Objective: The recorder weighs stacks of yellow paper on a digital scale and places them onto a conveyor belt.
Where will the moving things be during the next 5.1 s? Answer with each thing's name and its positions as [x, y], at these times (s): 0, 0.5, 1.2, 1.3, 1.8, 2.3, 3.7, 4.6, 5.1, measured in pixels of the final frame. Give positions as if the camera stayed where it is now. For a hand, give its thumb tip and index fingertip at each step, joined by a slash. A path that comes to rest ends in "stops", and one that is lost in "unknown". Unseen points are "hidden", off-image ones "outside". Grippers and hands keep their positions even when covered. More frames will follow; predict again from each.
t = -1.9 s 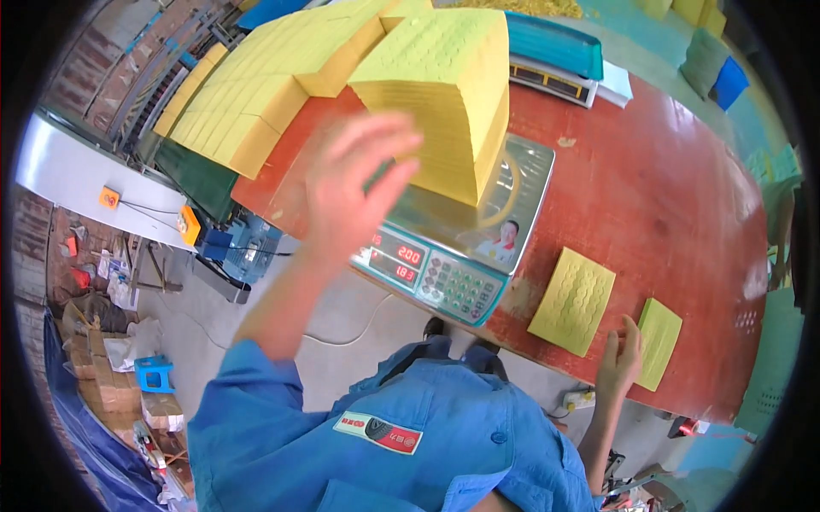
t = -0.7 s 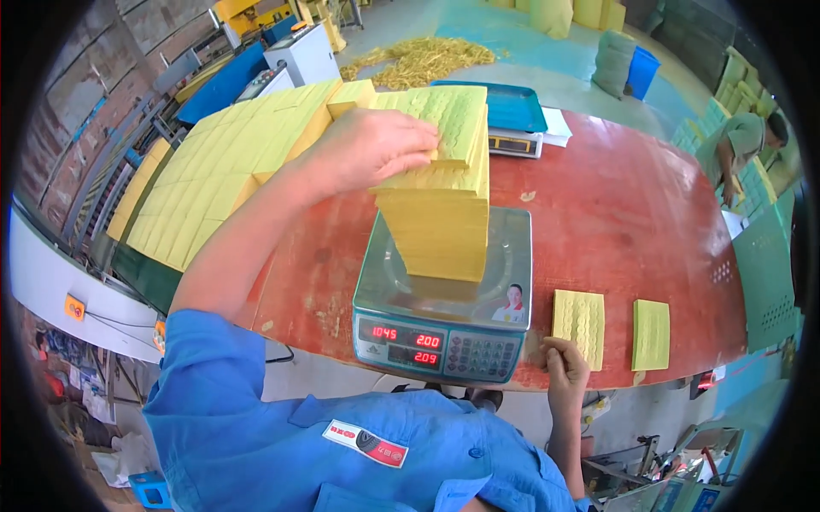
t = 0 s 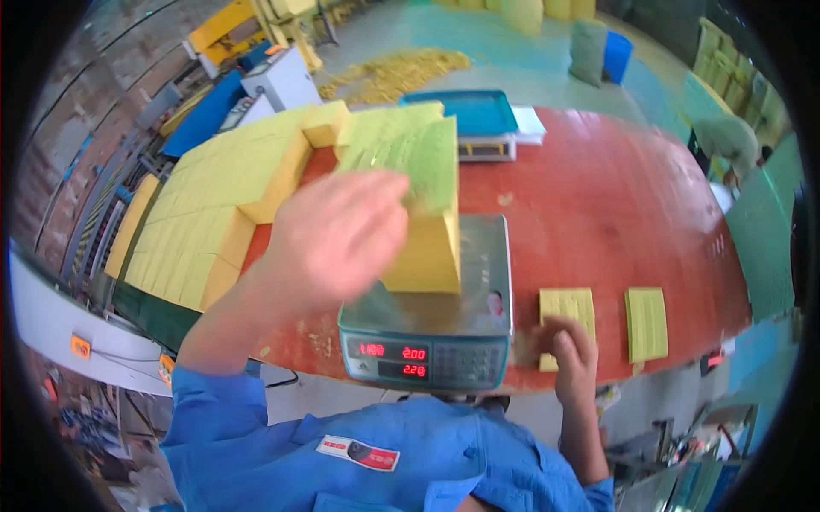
tall stack of yellow paper: [418, 224] [418, 224] [418, 224] [418, 224] [383, 206] [406, 217] [654, 234] [670, 210] [698, 172]
thin bunch of yellow sheets: [416, 166] [571, 330] [575, 319] stops
left hand: [391, 233]/[391, 225] [503, 403]/[502, 384] [282, 132]/[291, 153] [329, 123]/[328, 149] [350, 168]/[339, 188] [373, 180]/[396, 196] [625, 190]/[623, 204] [639, 203]/[634, 194] [718, 164]/[712, 146]
right hand: [559, 335]/[544, 321] [595, 334]/[593, 305] [485, 153]/[467, 151] [468, 121]/[445, 125] [416, 114]/[412, 105] [469, 191]/[454, 191] [711, 234]/[698, 242] [693, 245]/[701, 226] [697, 192]/[683, 182]

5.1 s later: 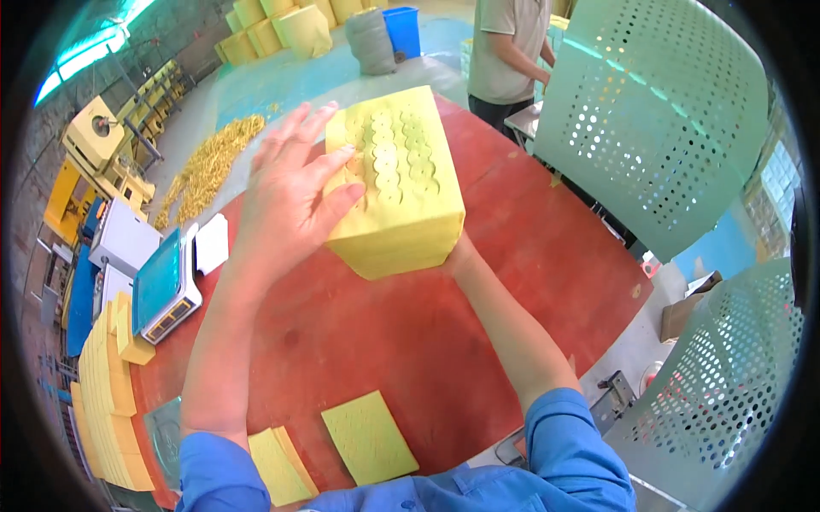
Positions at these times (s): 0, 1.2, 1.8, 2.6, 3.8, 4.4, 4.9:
tall stack of yellow paper: [391, 186] [439, 117] [414, 115] stops
stack of yellow paper: hidden hidden hidden [124, 439] [183, 509] [140, 450] [155, 457]
left hand: [352, 186]/[340, 154] [429, 141]/[444, 88] [312, 242]/[323, 229] [115, 421]/[107, 415] outside/[161, 502] [136, 457]/[136, 440] [117, 413]/[122, 410]
right hand: [434, 197]/[409, 195] [439, 202]/[439, 186] [473, 215]/[474, 199] outside outside [152, 480]/[124, 461] [174, 511]/[162, 500]

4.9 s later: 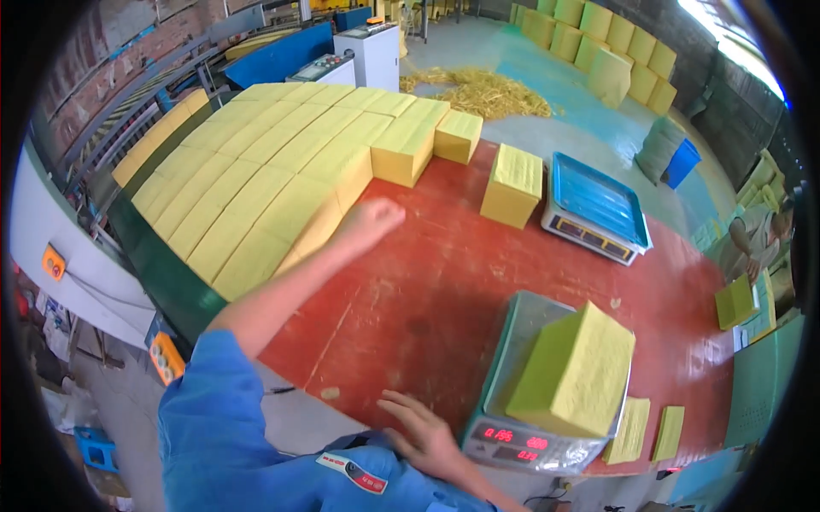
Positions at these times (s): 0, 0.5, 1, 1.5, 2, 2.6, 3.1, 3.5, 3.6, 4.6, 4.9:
stack of yellow paper: [400, 154] [402, 153] [387, 319] [345, 400] [347, 425] [611, 338] [612, 336] [604, 332] [605, 324] [587, 329] [587, 329]
left hand: [403, 219]/[398, 221] [421, 160]/[405, 131] [358, 348]/[404, 316] [304, 400]/[315, 381] [302, 416]/[323, 400] [632, 302]/[609, 289] [626, 309]/[604, 305] [623, 293]/[595, 288] [594, 299]/[581, 290] [324, 371]/[366, 369] [357, 381]/[402, 381]
right hand: [394, 432]/[389, 407] [374, 407]/[375, 387] [410, 390]/[409, 368] [368, 403]/[381, 361] [385, 437]/[399, 398] [649, 362]/[627, 345] [636, 360]/[616, 354] [632, 359]/[613, 350] [643, 356]/[629, 337] [612, 469]/[597, 456] [611, 468]/[597, 457]

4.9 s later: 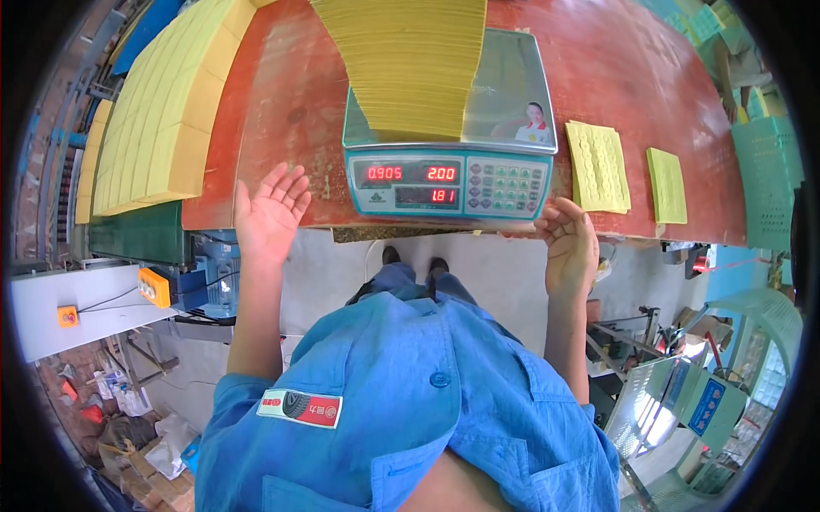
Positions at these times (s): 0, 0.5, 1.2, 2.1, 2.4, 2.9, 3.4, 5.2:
stack of yellow paper: [410, 100] [410, 100] [410, 100] [410, 100] [410, 100] [410, 100] [410, 100] [703, 116]
stack of yellow paper: [404, 28] [404, 28] [404, 28] [404, 28] [404, 28] [404, 28] [404, 28] [717, 88]
thin bunch of yellow sheets: hidden hidden outside outside [593, 128] [595, 166] [605, 169] [605, 169]
left hand: [239, 181]/[284, 165] [168, 40]/outside outside [474, 31]/[509, 15] [574, 216]/[591, 183] [422, 217]/[419, 189] outside [723, 84]/[704, 85]
right hand: [587, 217]/[560, 201] [562, 212]/[543, 197] [527, 146]/[515, 130] [608, 188]/[576, 171] [604, 170]/[591, 134] [616, 183]/[611, 152] [560, 78]/[546, 62] [715, 164]/[715, 158]

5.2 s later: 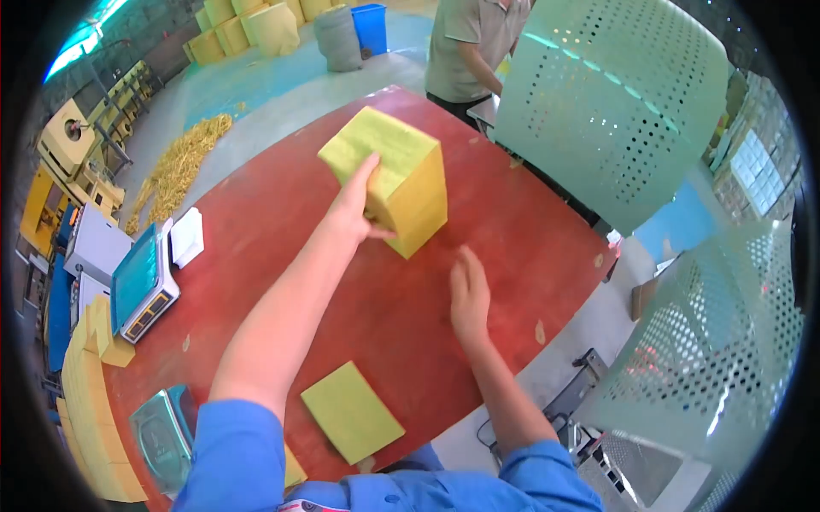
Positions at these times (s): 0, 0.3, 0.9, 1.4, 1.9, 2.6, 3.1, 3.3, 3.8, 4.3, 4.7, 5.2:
stack of yellow paper: [410, 215] [446, 145] [436, 135] stops
stack of yellow paper: [384, 164] [433, 100] stops
stack of yellow paper: [104, 317] [104, 317] [104, 317] [104, 317] [104, 317] [109, 313] [123, 327] [123, 384] [177, 509] [137, 459] [156, 446] [156, 446]
stack of yellow paper: [113, 335] [113, 335] [113, 335] [113, 335] [113, 335] [113, 335] [113, 335] [113, 335] [113, 335] [113, 335] [113, 335] [133, 321]
left hand: [373, 158]/[377, 177] [429, 85]/[425, 109] [325, 129]/[286, 110] [100, 387]/[102, 389] unknown
right hand: [458, 269]/[459, 254] [436, 307]/[438, 287] [469, 280]/[463, 268] [250, 426]/[228, 412] outside [181, 494]/[177, 480] [194, 500]/[192, 488] [188, 495]/[177, 486] outside [158, 497]/[129, 478] [164, 486]/[139, 466] [186, 491]/[179, 479]

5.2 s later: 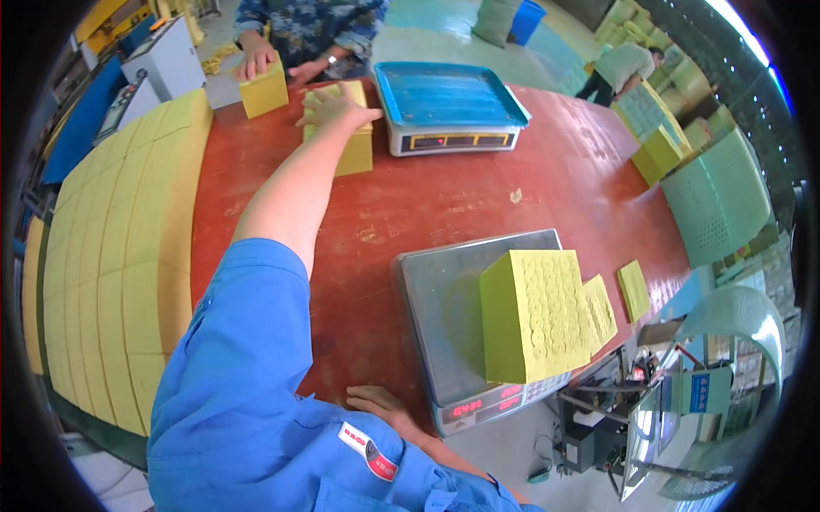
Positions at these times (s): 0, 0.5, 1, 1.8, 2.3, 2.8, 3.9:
stack of yellow paper: [338, 131] [323, 323] [309, 448] [299, 455] [327, 441] [321, 405] [316, 432]
left hand: [375, 110]/[335, 78] [320, 353]/[354, 297] [284, 500]/[256, 479] [274, 472]/[281, 449] [287, 464]/[292, 433] [281, 419]/[280, 395] [258, 463]/[208, 381]
right hand: [358, 418]/[350, 397] [378, 433]/[371, 425] [336, 439]/[320, 406] [355, 453]/[350, 422] [381, 435]/[357, 421] [369, 404]/[365, 379] [387, 443]/[338, 406]

